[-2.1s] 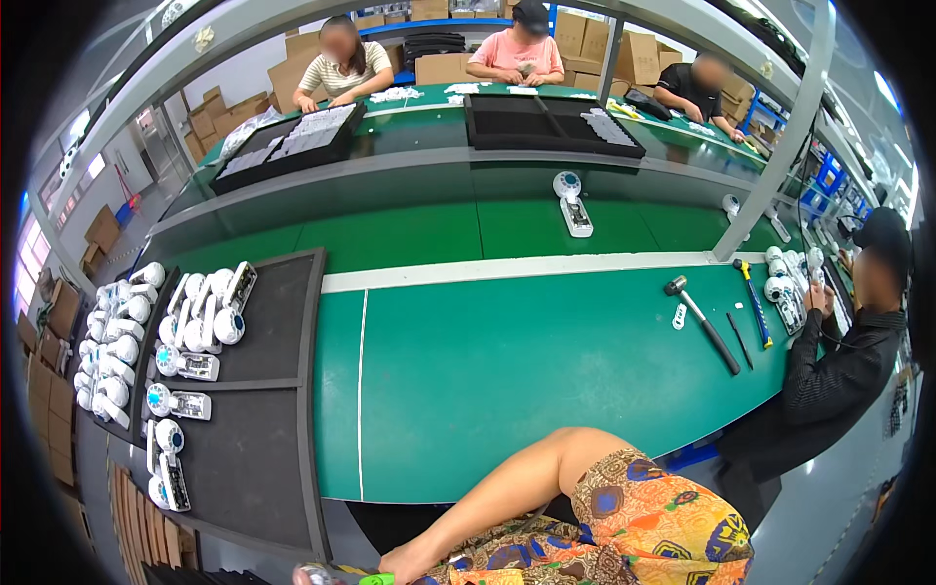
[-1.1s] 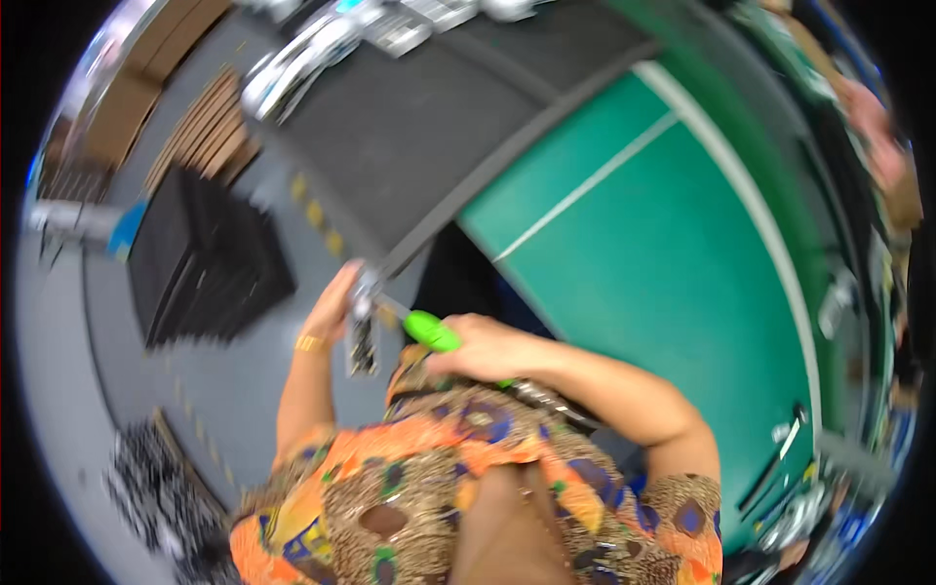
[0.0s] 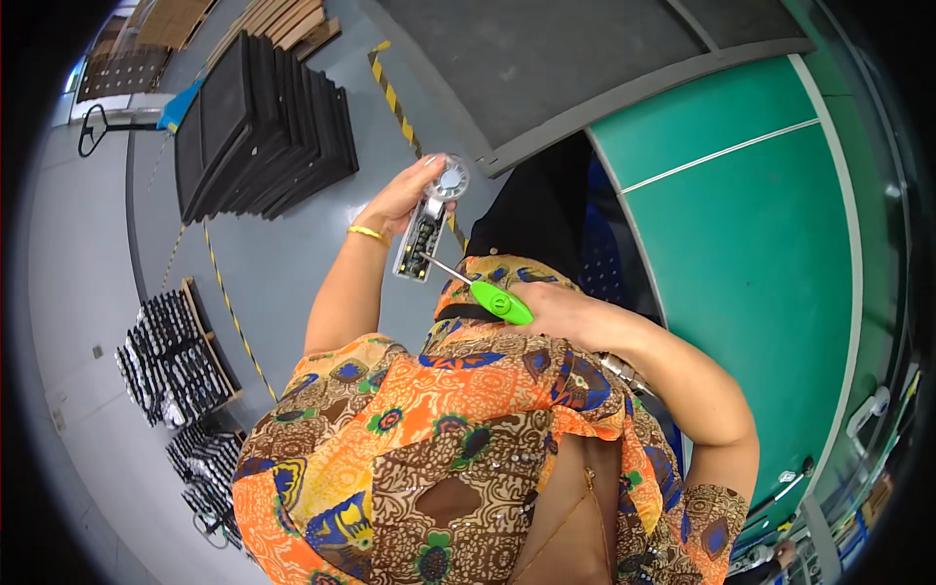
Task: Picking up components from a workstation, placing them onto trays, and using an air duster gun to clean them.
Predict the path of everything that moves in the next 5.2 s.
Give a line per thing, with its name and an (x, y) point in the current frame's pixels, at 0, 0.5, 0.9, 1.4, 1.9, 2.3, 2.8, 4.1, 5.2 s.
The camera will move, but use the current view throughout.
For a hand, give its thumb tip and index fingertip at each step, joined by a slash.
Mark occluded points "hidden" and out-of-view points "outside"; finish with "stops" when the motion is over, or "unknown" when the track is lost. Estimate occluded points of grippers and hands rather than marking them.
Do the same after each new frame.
green air duster gun: (500, 303) (493, 262) (502, 255) (514, 246) (526, 237) (532, 250) (521, 270) (517, 318) hidden
white handheld fan: (430, 216) outside (887, 214) (886, 346) stops
white handheld fan: outside outside outside outside outside (330, 3) (407, 205) (422, 232) hidden
left hand: (440, 156)/(452, 167) outside unknown
right hand: (492, 334)/(507, 311) (500, 307)/(496, 291) (493, 280)/(496, 279) (504, 261)/(503, 267) (531, 279)/(523, 254) (530, 298)/(528, 271) (506, 318)/(510, 297) (529, 346)/(526, 331) (509, 246)/(504, 238)

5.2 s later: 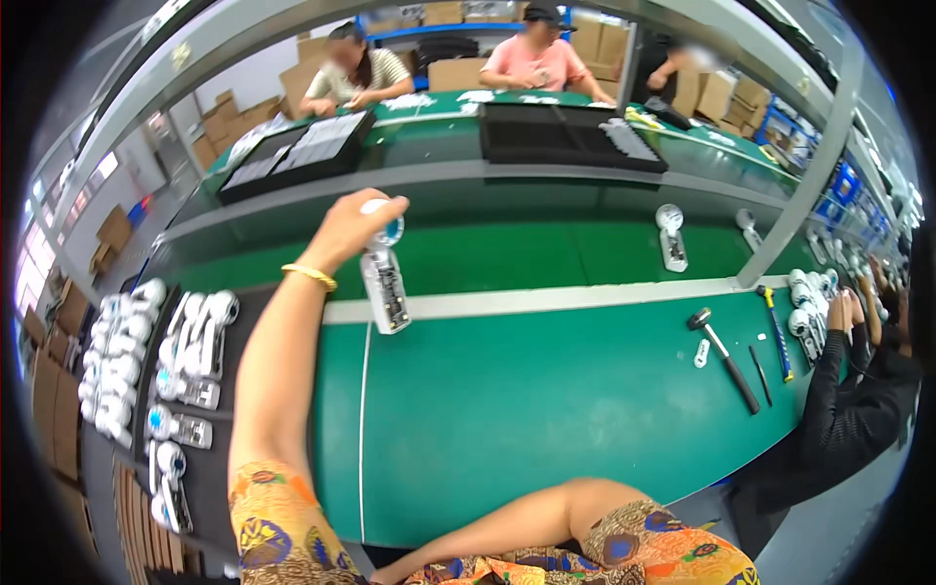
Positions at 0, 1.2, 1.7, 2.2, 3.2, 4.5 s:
green air duster gun: hidden (373, 582) outside outside outside hidden
white handheld fan: (383, 271) (464, 397) stops
white handheld fan: (215, 329) (226, 307) outside outside outside (430, 366)
left hand: (398, 206)/(387, 216) (234, 345)/(225, 341) outside outside outside (378, 248)/(360, 219)

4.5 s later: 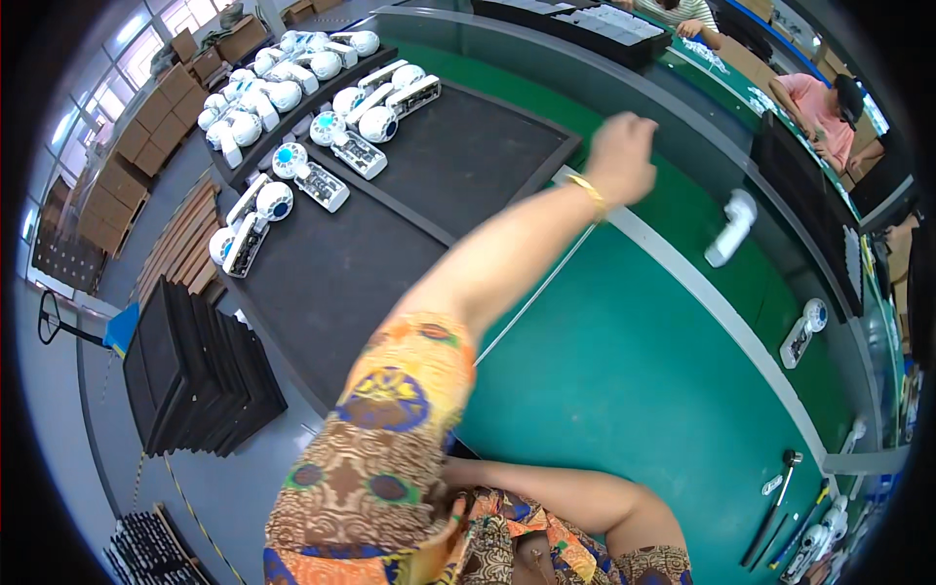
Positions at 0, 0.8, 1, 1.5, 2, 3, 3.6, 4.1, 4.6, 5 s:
green air duster gun: hidden (550, 426) (536, 395) (496, 394) (491, 370) (591, 316) (596, 379) (596, 368) (430, 458) (386, 438)
white handheld fan: (395, 110) (407, 115) (398, 189) (382, 248) (384, 240) (450, 204) (680, 180) (700, 205) stops
white handheld fan: (389, 89) (389, 89) (389, 89) (389, 89) (389, 89) (389, 89) (389, 89) (450, 114) (213, 360) (293, 421)
left hand: (640, 160)/(641, 122) (400, 118)/(392, 90) (386, 138)/(395, 120) (394, 186)/(396, 169) (360, 148)/(404, 152) (477, 116)/(487, 117) (694, 151)/(681, 122) (451, 142)/(434, 119) (246, 334)/(236, 317) (315, 400)/(289, 391)
right hand: (396, 482)/(394, 479) (516, 465)/(515, 437) (500, 439)/(501, 416) (471, 434)/(485, 418) (462, 413)/(483, 394) (552, 348)/(550, 338) (581, 412)/(562, 375) (581, 398)/(560, 373) (429, 509)/(410, 467) (392, 485)/(389, 454)

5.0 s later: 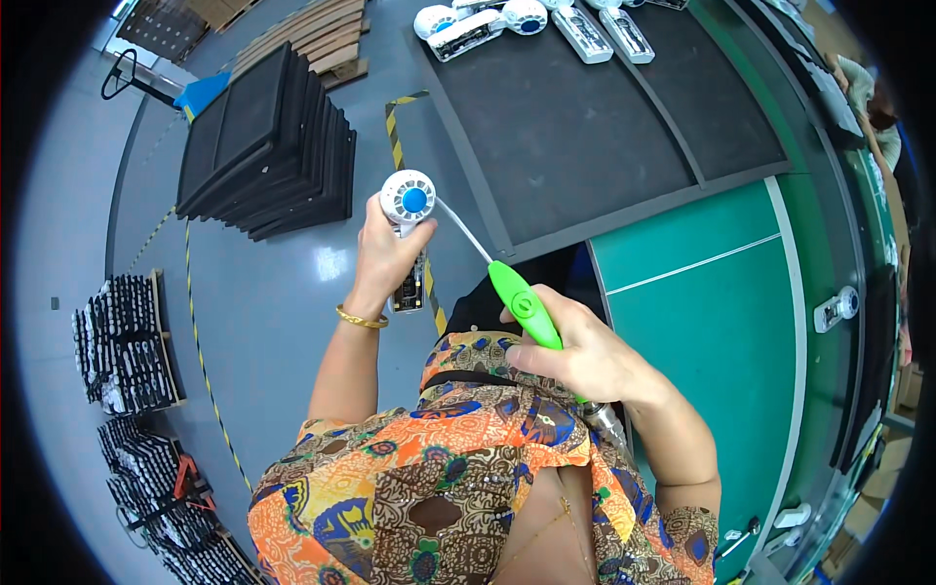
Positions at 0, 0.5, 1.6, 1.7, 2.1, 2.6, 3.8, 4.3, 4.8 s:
green air duster gun: (525, 306) (510, 306) (505, 356) (557, 357) (625, 414) (626, 361) (454, 316) (456, 307) (455, 331)
white handheld fan: (408, 234) (415, 240) (353, 166) (491, 96) (852, 292) (837, 331) stops
white handheld fan: (493, 26) (493, 26) (493, 26) (493, 26) (493, 26) (493, 26) (369, 250) (376, 246) (369, 252)
left hand: (432, 223)/(402, 200) (437, 230)/(406, 199) (380, 147)/(374, 134) (512, 85)/(501, 59) (840, 286)/(858, 244) (589, 40)/outside (386, 243)/(376, 217) (391, 238)/(381, 212) (385, 240)/(378, 223)
right hand: (508, 360)/(511, 322) (505, 354)/(508, 320) (500, 418)/(483, 390) (551, 417)/(524, 387) (593, 405)/(573, 367) (607, 409)/(591, 369) (453, 365)/(455, 330) (457, 356)/(460, 323) (460, 384)/(456, 358)

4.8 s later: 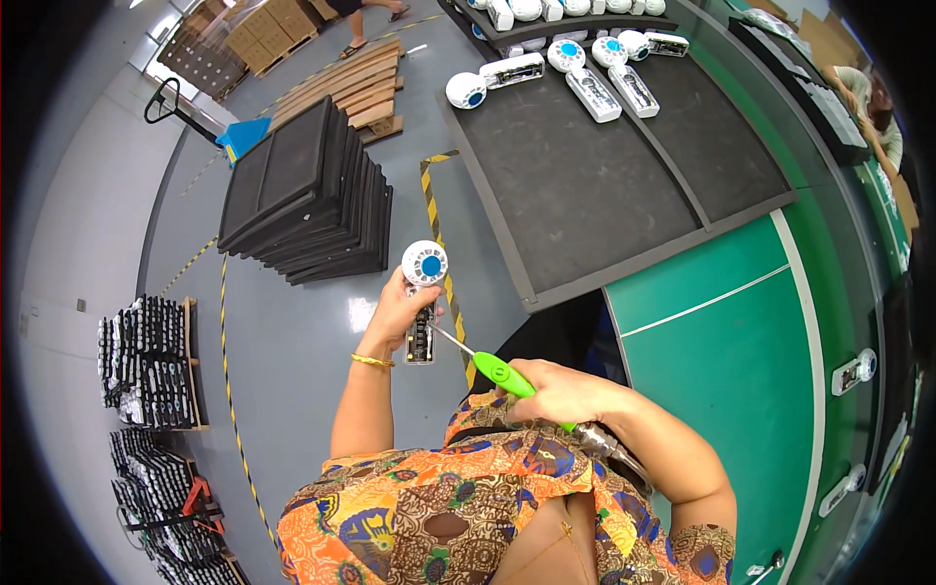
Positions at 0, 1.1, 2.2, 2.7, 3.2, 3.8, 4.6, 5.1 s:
green air duster gun: (505, 374) (595, 420) (568, 368) (521, 361) (522, 352) (524, 369) (522, 385) (539, 375)
white handheld fan: (423, 298) (835, 257) (846, 479) stops
white handheld fan: (491, 79) (491, 79) (465, 80) (422, 289) (454, 310) (453, 314) (455, 301) (751, 157)
left hand: (437, 288)/(430, 272) (826, 269)/(842, 228) (461, 88)/(440, 60) (388, 231)/(407, 227) (426, 250)/(446, 253) (435, 252)/(449, 257) (434, 243)/(446, 242) (673, 22)/(700, 49)
right hand: (509, 423)/(504, 400) (550, 413)/(522, 387) (563, 415)/(546, 384) (518, 407)/(508, 374) (522, 396)/(521, 370) (526, 408)/(522, 385) (529, 426)/(523, 407) (534, 421)/(518, 397)

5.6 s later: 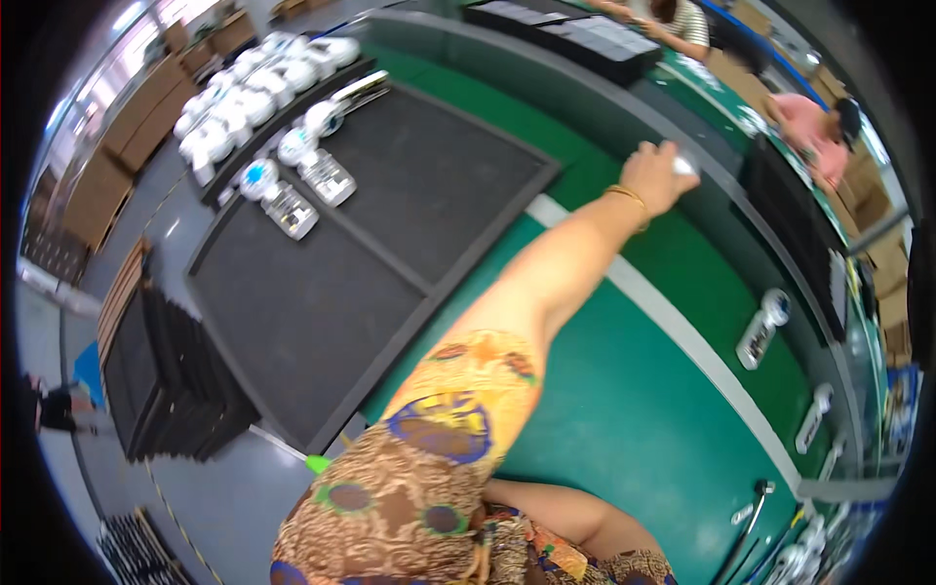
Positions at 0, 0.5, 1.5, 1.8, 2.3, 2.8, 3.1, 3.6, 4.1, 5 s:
green air duster gun: (317, 464) (353, 481) (329, 483) (334, 493) (328, 482) (356, 507) (351, 512) (357, 469) (317, 455) (366, 469)
white handheld fan: (677, 171) (726, 298) stops
white handheld fan: (278, 197) (277, 202) (253, 454) (266, 455) (268, 458) (270, 458) (270, 451) (260, 316) (661, 199) (673, 230)
left hand: (694, 182)/(672, 145) (302, 189)/(254, 149) (264, 438)/(238, 420) (276, 439)/(245, 420) (278, 441)/(250, 420) (274, 437)/(263, 419) (275, 436)/(265, 417) (279, 309)/(274, 263) (658, 207)/(651, 153) (341, 151)/(277, 130)
right hand: (382, 512)/(351, 488) (363, 508)/(349, 493) (347, 519)/(326, 494) (353, 527)/(336, 504) (347, 521)/(333, 498) (377, 540)/(367, 520) (371, 544)/(363, 522) (373, 509)/(356, 493) (375, 499)/(360, 486) (368, 494)/(353, 485)

